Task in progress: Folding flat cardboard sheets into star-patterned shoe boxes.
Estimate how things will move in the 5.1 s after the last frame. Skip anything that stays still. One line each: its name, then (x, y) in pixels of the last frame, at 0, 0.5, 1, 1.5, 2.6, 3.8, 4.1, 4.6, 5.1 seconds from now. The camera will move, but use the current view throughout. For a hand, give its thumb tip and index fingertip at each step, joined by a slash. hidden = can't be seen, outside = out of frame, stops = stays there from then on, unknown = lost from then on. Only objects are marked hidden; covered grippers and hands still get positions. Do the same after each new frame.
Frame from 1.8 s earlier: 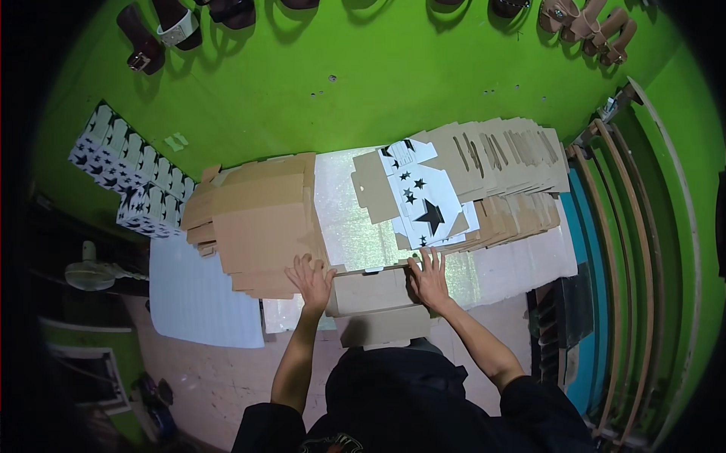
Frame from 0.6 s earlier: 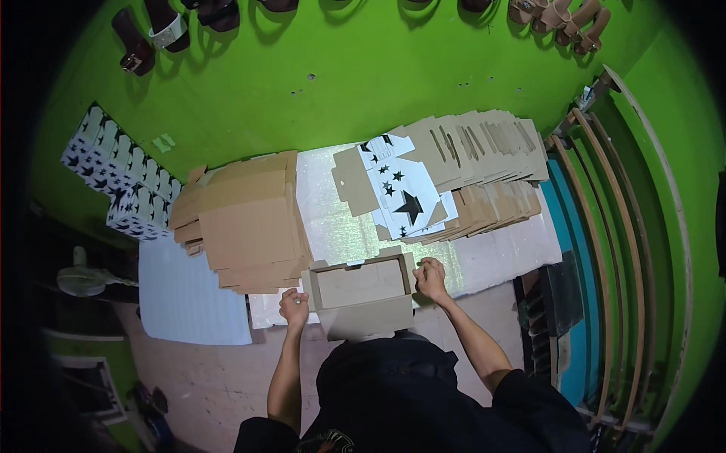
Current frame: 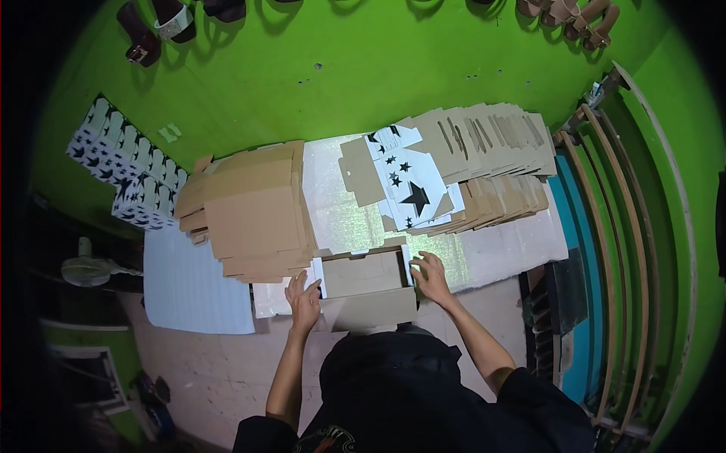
left hand: (320, 293)/(318, 283) (321, 281)/(306, 242) (317, 275)/(318, 258) (322, 280)/(319, 259) (323, 316)/(301, 286) (351, 272)/(341, 255) (351, 273)/(338, 260) (351, 279)/(339, 257) (357, 281)/(345, 257)
right hand: (413, 272)/(413, 263) (406, 272)/(401, 227) (406, 264)/(398, 242) (407, 264)/(400, 245) (424, 293)/(408, 276) (371, 268)/(378, 245) (372, 271)/(379, 248) (378, 269)/(381, 248) (361, 256)/(365, 254)

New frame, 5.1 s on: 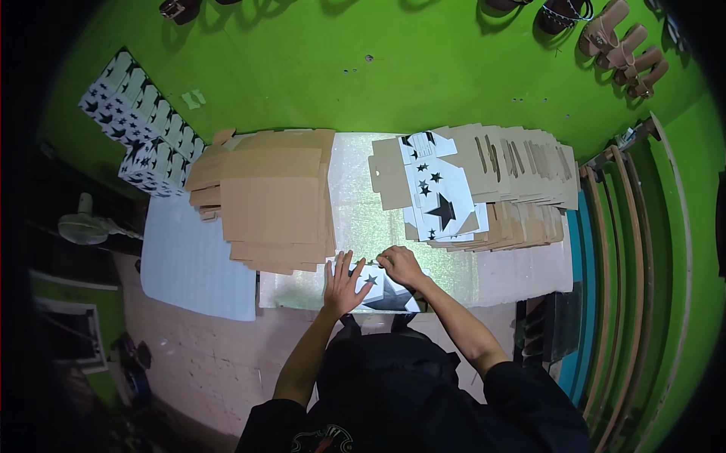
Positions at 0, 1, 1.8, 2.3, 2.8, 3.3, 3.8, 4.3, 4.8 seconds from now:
star-patterned cardboard shoe box: (378, 289) (377, 289) (378, 289) (378, 289) (384, 280) (377, 272) (367, 287) (370, 286) (364, 279)
left hand: (370, 285)/(363, 259) (370, 284)/(363, 259) (370, 284)/(363, 258) (375, 293)/(363, 259) (361, 293)/(376, 245) (385, 299)/(352, 267) (360, 314)/(354, 270) (369, 309)/(360, 268) (358, 304)/(363, 282)
right hand: (378, 260)/(382, 259) (379, 265)/(380, 262) (381, 283)/(387, 263) (393, 317)/(393, 267) (385, 311)/(408, 265) (390, 266)/(385, 236) (386, 298)/(375, 255) (379, 307)/(377, 260) (380, 301)/(380, 271)

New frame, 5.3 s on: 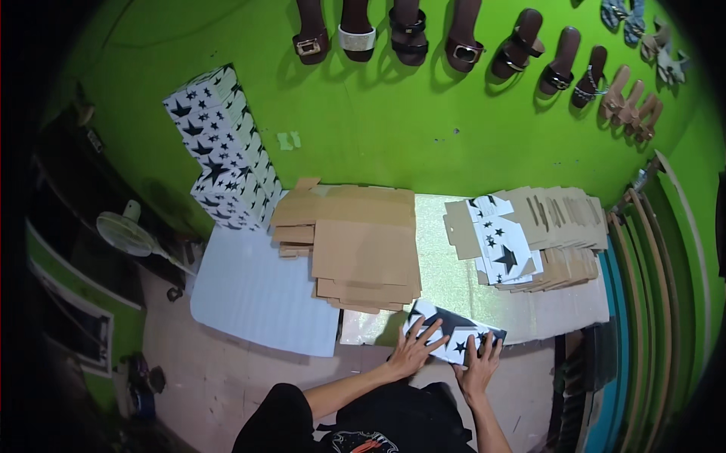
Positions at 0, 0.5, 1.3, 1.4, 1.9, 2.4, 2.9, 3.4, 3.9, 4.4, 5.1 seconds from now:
star-patterned cardboard shoe box: (454, 336) (359, 363) (210, 313) (194, 281) (204, 177) (215, 168) stops
left hand: (424, 352)/(446, 336) (335, 377)/(355, 363) (212, 338)/(211, 319) (196, 306)/(195, 287) (204, 201)/(204, 178) (217, 190)/(214, 170) (210, 187)/(213, 167) (205, 206)/(200, 182) (257, 343)/(257, 318) (349, 397)/(359, 373) (463, 331)/(469, 307)
right hand: (455, 366)/(470, 337) (381, 385)/(375, 365) (235, 335)/(220, 312) (218, 304)/(204, 281) (216, 203)/(217, 172) (224, 190)/(222, 167) (223, 187)/(221, 164) (216, 214)/(217, 186) (272, 349)/(289, 333) (362, 408)/(393, 401) (490, 347)/(511, 333)

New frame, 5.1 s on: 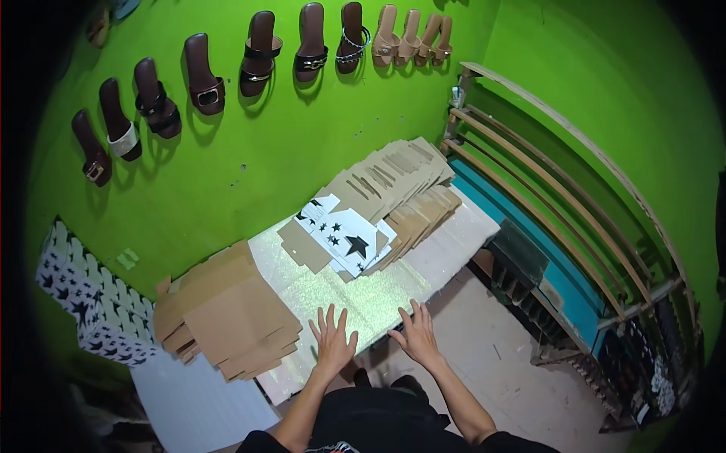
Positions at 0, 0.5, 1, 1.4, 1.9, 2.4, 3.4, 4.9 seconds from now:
star-patterned cardboard box blank: (338, 237) (339, 235) (337, 239) (352, 260) (357, 289) (342, 299) (346, 309) (354, 313)
left hand: (355, 336)/(343, 313) (355, 318)/(336, 306) (378, 295)/(361, 288) (364, 270)/(357, 244) (360, 301)/(363, 295) (356, 329)/(351, 326) (300, 332)/(298, 336) (335, 342)/(320, 351)
right hand: (389, 332)/(400, 309) (379, 256)/(383, 242) (381, 252)/(382, 248) (399, 259)/(399, 257) (377, 269)/(376, 259) (363, 258)/(361, 258) (393, 279)/(399, 280) (387, 294)/(398, 292)

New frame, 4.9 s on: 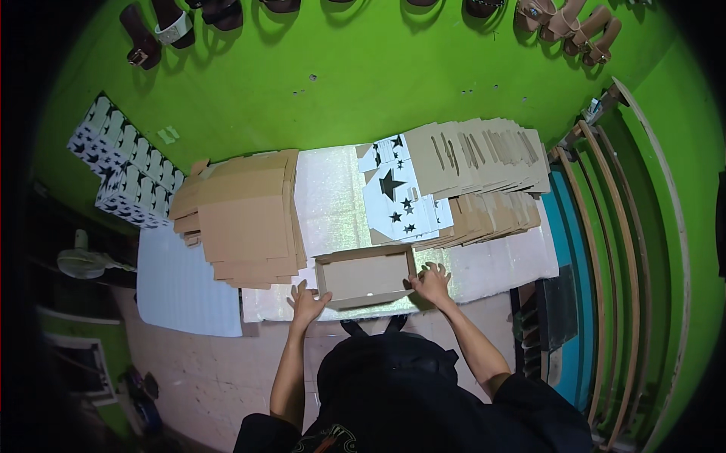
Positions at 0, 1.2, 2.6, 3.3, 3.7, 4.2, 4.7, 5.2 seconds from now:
left hand: (332, 296)/(315, 295) (323, 296)/(303, 280) (326, 284)/(319, 269) (327, 284)/(318, 262) (330, 288)/(320, 261) (299, 301)/(285, 292) (321, 306)/(314, 294) (348, 305)/(339, 292)
right hand: (409, 278)/(423, 280) (414, 279)/(430, 268) (392, 272)/(397, 259) (401, 293)/(410, 252) (416, 289)/(411, 269) (434, 277)/(448, 267) (429, 287)/(436, 281) (411, 282)/(416, 273)

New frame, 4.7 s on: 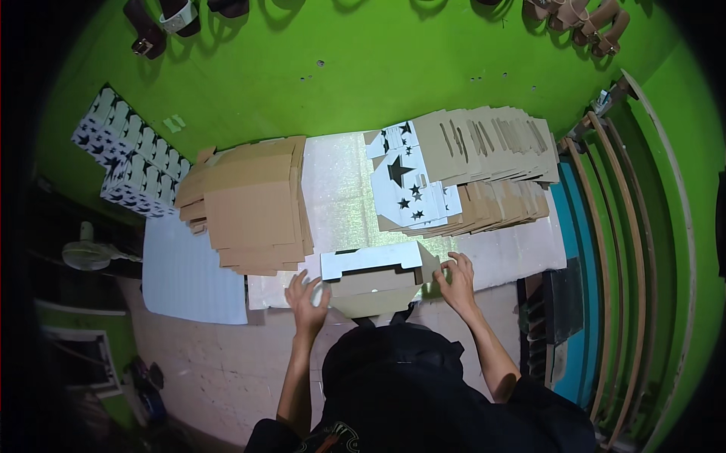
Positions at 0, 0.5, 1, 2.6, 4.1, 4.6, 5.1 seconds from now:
left hand: (327, 293)/(319, 280) (354, 292)/(345, 279) (343, 294)/(337, 276) (341, 293)/(314, 273) (347, 277)/(319, 252) (373, 271)/(374, 242) (360, 260)/(355, 234)
right hand: (437, 274)/(443, 268) (418, 269)/(424, 260) (436, 264)/(438, 259) (417, 267)/(426, 261) (385, 253)/(388, 232) (396, 274)/(427, 244) (402, 257)/(424, 241)

